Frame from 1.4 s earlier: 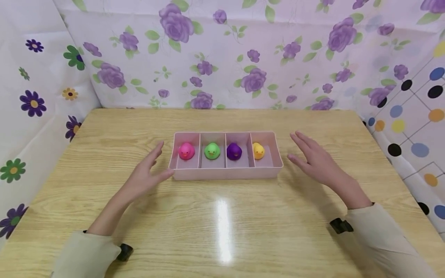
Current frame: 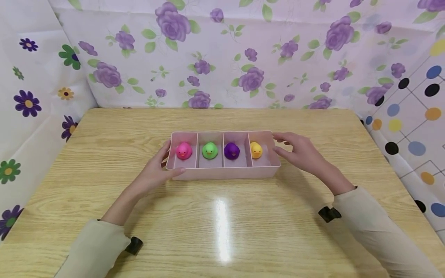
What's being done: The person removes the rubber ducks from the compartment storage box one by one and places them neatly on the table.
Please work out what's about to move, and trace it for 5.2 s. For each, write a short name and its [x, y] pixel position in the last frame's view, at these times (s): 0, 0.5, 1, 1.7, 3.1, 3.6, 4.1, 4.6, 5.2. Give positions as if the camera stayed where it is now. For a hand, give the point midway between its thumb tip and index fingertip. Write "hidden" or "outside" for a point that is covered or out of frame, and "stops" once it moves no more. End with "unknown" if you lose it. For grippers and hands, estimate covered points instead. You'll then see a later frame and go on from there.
yellow rubber duck: [256, 151] [256, 151] [256, 151] [256, 151] [256, 153] [256, 153] [260, 146] [262, 144] [260, 142]
right hand: [269, 142] [263, 143] [256, 143] [250, 143] [249, 151] [249, 150] [255, 142] stops

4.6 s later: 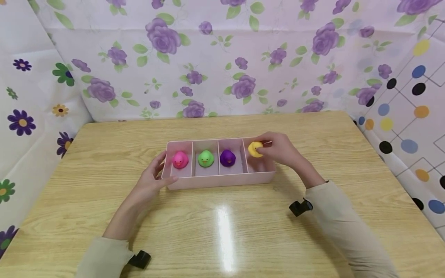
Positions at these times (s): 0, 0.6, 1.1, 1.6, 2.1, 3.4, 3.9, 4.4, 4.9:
yellow rubber duck: [256, 149] [254, 148] [257, 144] [266, 141] [275, 140] [278, 146] stops
right hand: [253, 145] [250, 145] [254, 141] [261, 137] [271, 136] [274, 142] stops

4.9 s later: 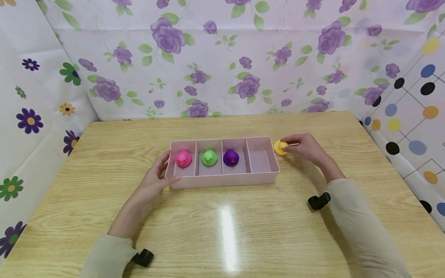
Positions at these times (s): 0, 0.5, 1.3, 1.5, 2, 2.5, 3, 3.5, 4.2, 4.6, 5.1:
right hand: [279, 144] [279, 144] [280, 142] [282, 140] [282, 136] [275, 137] [267, 140] [262, 142] [256, 142] [252, 143] [245, 145]

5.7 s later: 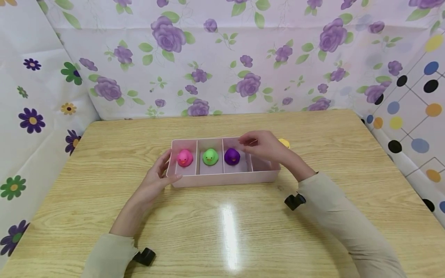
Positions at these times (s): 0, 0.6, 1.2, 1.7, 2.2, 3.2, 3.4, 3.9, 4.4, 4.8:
purple rubber duck: [232, 157] [232, 157] [232, 157] [231, 157] [231, 158] [231, 159] [231, 157] [232, 151] [237, 145] [242, 143]
right hand: [238, 145] [230, 148] [225, 152] [225, 153] [225, 155] [225, 158] [226, 156] [229, 148] [235, 144] [240, 140]

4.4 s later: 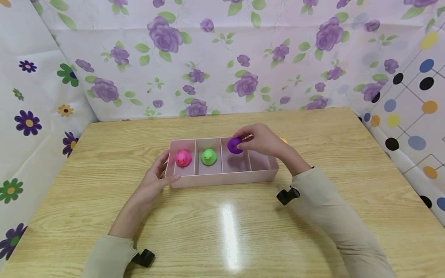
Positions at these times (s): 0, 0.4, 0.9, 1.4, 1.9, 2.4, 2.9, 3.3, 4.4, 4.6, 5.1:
purple rubber duck: [235, 145] [240, 143] [245, 142] [252, 142] [260, 140] [269, 138] [277, 136] [283, 136] [295, 138] [295, 139] [298, 141]
right hand: [233, 143] [238, 140] [243, 139] [251, 139] [258, 137] [266, 135] [275, 133] [281, 132] [292, 133] [293, 134] [295, 137]

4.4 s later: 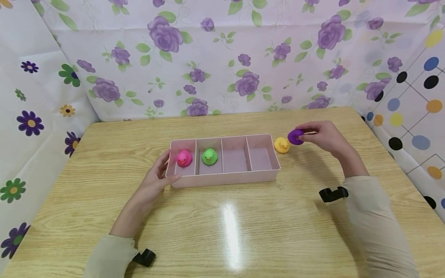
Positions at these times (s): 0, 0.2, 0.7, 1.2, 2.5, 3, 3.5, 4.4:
right hand: [294, 133] [295, 133] [296, 137] [298, 138] [298, 140] [297, 133] [285, 134] [268, 135]

